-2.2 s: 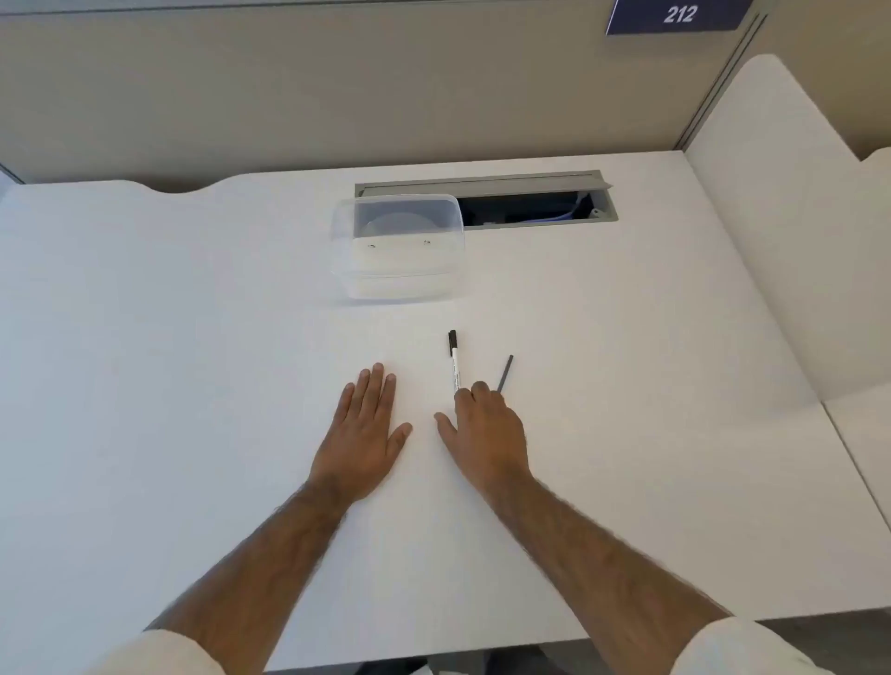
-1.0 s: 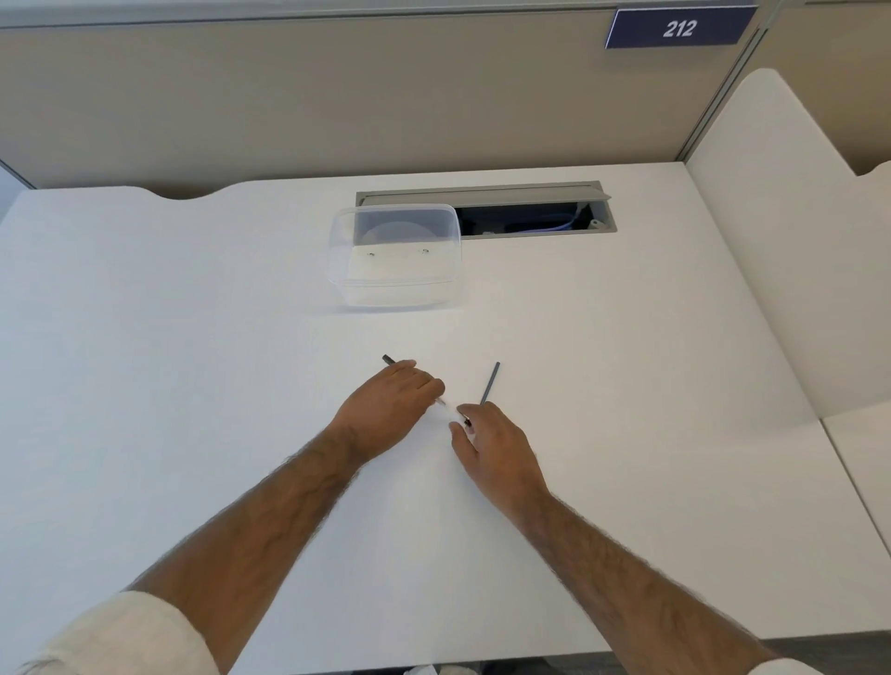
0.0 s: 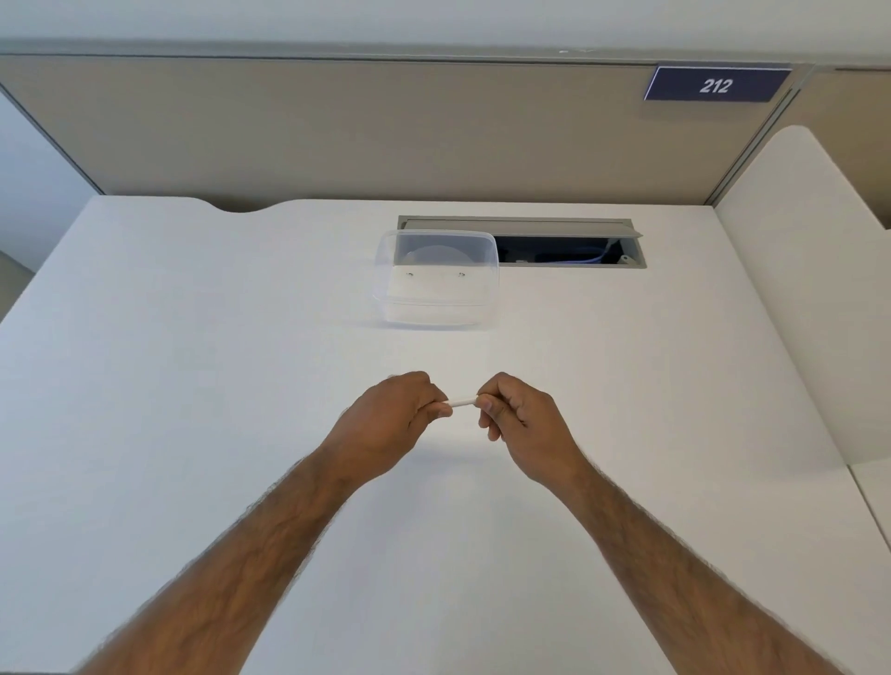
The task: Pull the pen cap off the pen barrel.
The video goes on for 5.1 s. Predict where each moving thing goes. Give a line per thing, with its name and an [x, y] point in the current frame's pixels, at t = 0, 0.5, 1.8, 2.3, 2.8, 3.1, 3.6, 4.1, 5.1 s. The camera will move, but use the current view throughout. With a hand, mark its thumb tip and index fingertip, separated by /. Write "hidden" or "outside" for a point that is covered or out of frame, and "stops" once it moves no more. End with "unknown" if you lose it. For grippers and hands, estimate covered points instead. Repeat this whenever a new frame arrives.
white pen barrel with black tip: [425, 406] [429, 401] [421, 405] [418, 405] [415, 402] [414, 402] [405, 402] [400, 407] [405, 413]
right hand: [485, 398]/[482, 412] [490, 395]/[485, 412] [487, 398]/[481, 414] [486, 398]/[481, 412] [481, 399]/[476, 405] [481, 402]/[475, 392] [481, 407]/[471, 406] [477, 414]/[470, 414] [484, 412]/[475, 416]

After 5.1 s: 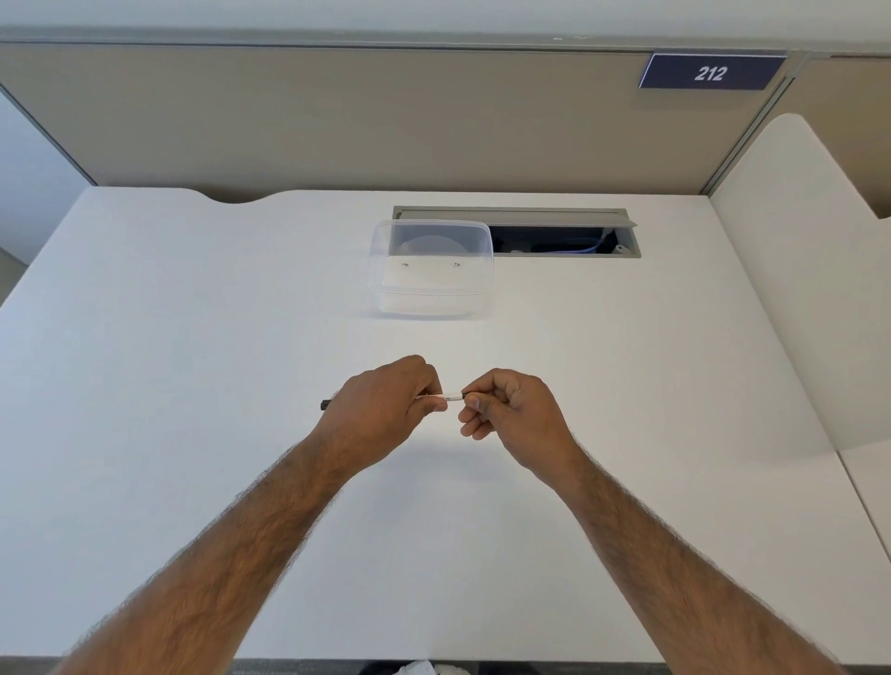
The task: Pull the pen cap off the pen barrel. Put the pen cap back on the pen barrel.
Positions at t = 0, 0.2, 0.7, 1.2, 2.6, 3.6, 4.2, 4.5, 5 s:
white pen barrel with black tip: [398, 399] [387, 389] [373, 389] [392, 392] [404, 435] [426, 349] [421, 356] [416, 355] [417, 349]
short black pen cap: [466, 397] [468, 391] [490, 378] [462, 390] stops
left hand: [441, 392]/[430, 399] [434, 387]/[423, 391] [414, 379]/[405, 384] [406, 371]/[393, 384] [402, 380]/[391, 403] [411, 363]/[424, 351] [414, 360]/[418, 360] [412, 361]/[416, 360] [411, 356]/[417, 350]
right hand: [477, 399]/[468, 402] [486, 395]/[478, 398] [510, 385]/[503, 386] [467, 402]/[470, 405] [402, 445]/[396, 424] [425, 348]/[428, 353] [418, 353]/[422, 362] [415, 352]/[422, 362] [410, 347]/[422, 354]

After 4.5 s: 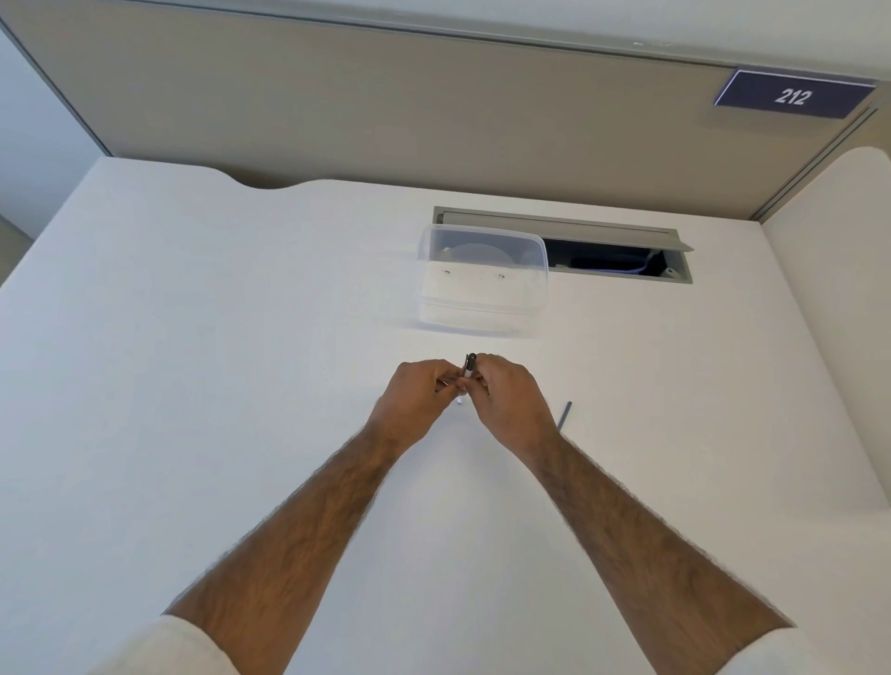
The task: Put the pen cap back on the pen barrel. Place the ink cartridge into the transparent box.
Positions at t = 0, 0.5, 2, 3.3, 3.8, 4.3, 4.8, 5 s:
white pen barrel with black tip: [465, 377] [470, 372] [475, 373] [440, 423] stops
dark blue ink cartridge: hidden [461, 409] [500, 438] hidden hidden [495, 430] [488, 432] [489, 426]
left hand: [463, 384]/[467, 383] [465, 380]/[472, 374] [472, 386]/[478, 382] [431, 431]/[429, 427] [430, 417]/[429, 428] [419, 417]/[390, 374] stops
right hand: [469, 376]/[476, 388] [467, 372]/[480, 381] [471, 382]/[472, 379] [457, 428]/[446, 432] [472, 426]/[460, 429] [499, 437]/[502, 439] stops

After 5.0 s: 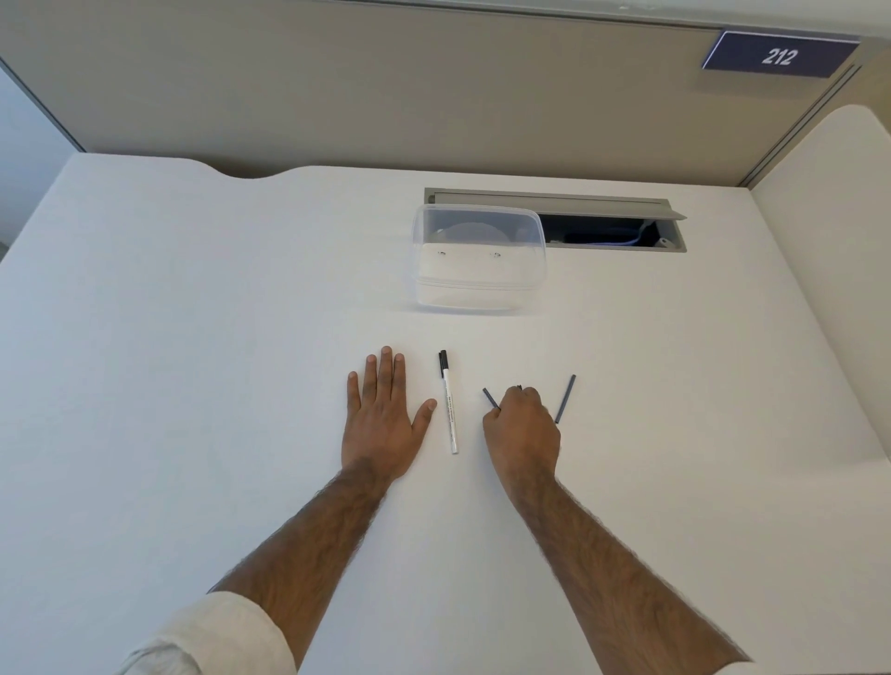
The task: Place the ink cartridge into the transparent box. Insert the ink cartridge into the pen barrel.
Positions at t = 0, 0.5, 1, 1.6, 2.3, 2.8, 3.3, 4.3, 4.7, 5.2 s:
white pen barrel with black tip: [450, 402] [450, 402] [450, 402] [450, 402] [445, 399] [450, 405] [464, 413] [475, 372] [469, 355] [478, 355]
dark blue ink cartridge: [496, 404] [480, 253] [463, 241] stops
dark blue ink cartridge: [565, 399] [565, 399] [565, 399] [565, 399] [565, 399] [565, 399] [565, 406] [571, 376] [588, 366] [583, 363]
left hand: [425, 399]/[393, 357] [425, 398]/[394, 356] [426, 401]/[395, 358] [424, 401]/[393, 358] [413, 401]/[392, 362] [451, 399]/[461, 410] [469, 407]/[477, 415] [476, 364]/[485, 367] [465, 350]/[476, 354] [476, 349]/[486, 352]
right hand: [510, 409]/[507, 414] [494, 254]/[493, 260] [479, 232]/[477, 238] [492, 227]/[488, 236] [460, 431]/[465, 434] [482, 436]/[490, 437] [591, 407]/[572, 400] [577, 380]/[577, 377] [592, 362]/[593, 363] [582, 364]/[583, 360]

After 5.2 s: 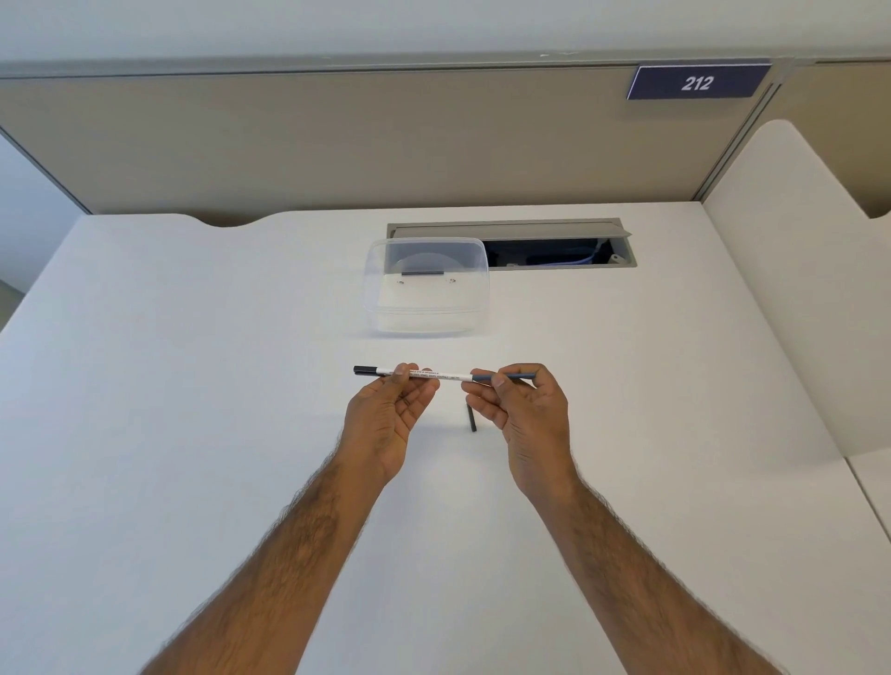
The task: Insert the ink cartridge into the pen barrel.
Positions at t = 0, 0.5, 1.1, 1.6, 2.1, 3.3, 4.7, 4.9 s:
white pen barrel with black tip: [414, 374] [417, 376] [416, 375] [428, 381] [425, 404] [412, 405] [414, 394] [415, 394]
short black pen cap: [471, 418] [471, 418] [471, 418] [471, 418] [471, 418] [471, 421] [480, 378] [481, 378]
dark blue ink cartridge: [503, 377] [492, 379] [482, 378] hidden hidden hidden hidden hidden
left hand: [406, 369]/[416, 371] [409, 373]/[418, 375] [409, 372]/[419, 374] [417, 380]/[421, 380] [439, 402]/[444, 393] [425, 407]/[427, 399] [427, 397]/[431, 395] [428, 399]/[431, 397]
right hand: [498, 377]/[499, 374] [483, 386]/[488, 368] [498, 386]/[491, 371] [481, 387]/[478, 375] [472, 386]/[467, 379] [492, 426]/[487, 419] [500, 381]/[489, 373] [498, 382]/[488, 375]

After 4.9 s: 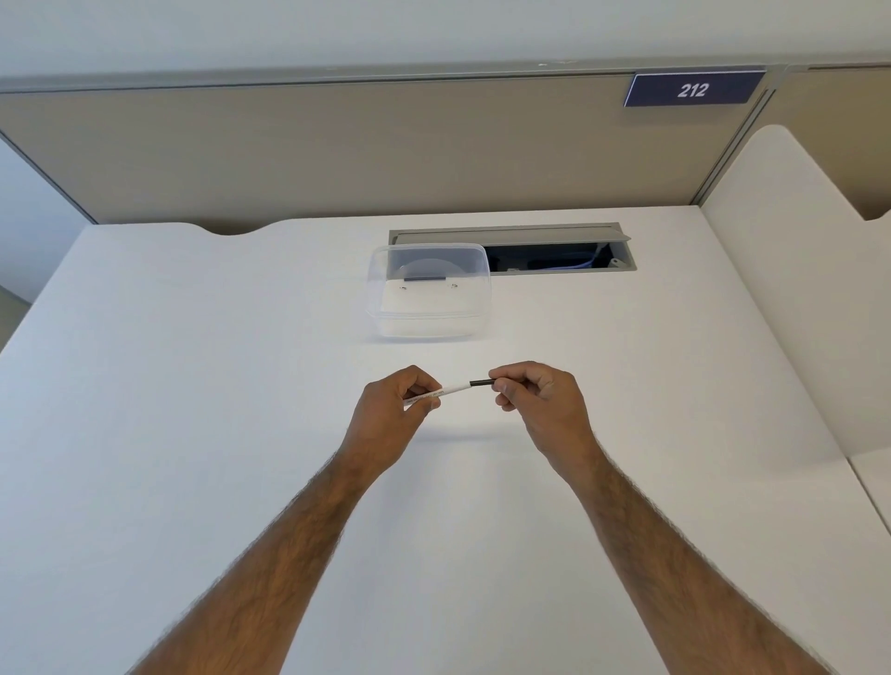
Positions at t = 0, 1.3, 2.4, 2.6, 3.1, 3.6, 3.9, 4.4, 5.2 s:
left hand: [432, 403]/[435, 400] [446, 401]/[447, 411] [452, 395]/[443, 402] [448, 395]/[445, 408] [456, 397]/[445, 402] [454, 397]/[446, 400] [455, 392]/[448, 398] [455, 385]/[452, 397] [456, 391]/[456, 398]
right hand: [502, 385]/[492, 378] [491, 399]/[483, 390] stops

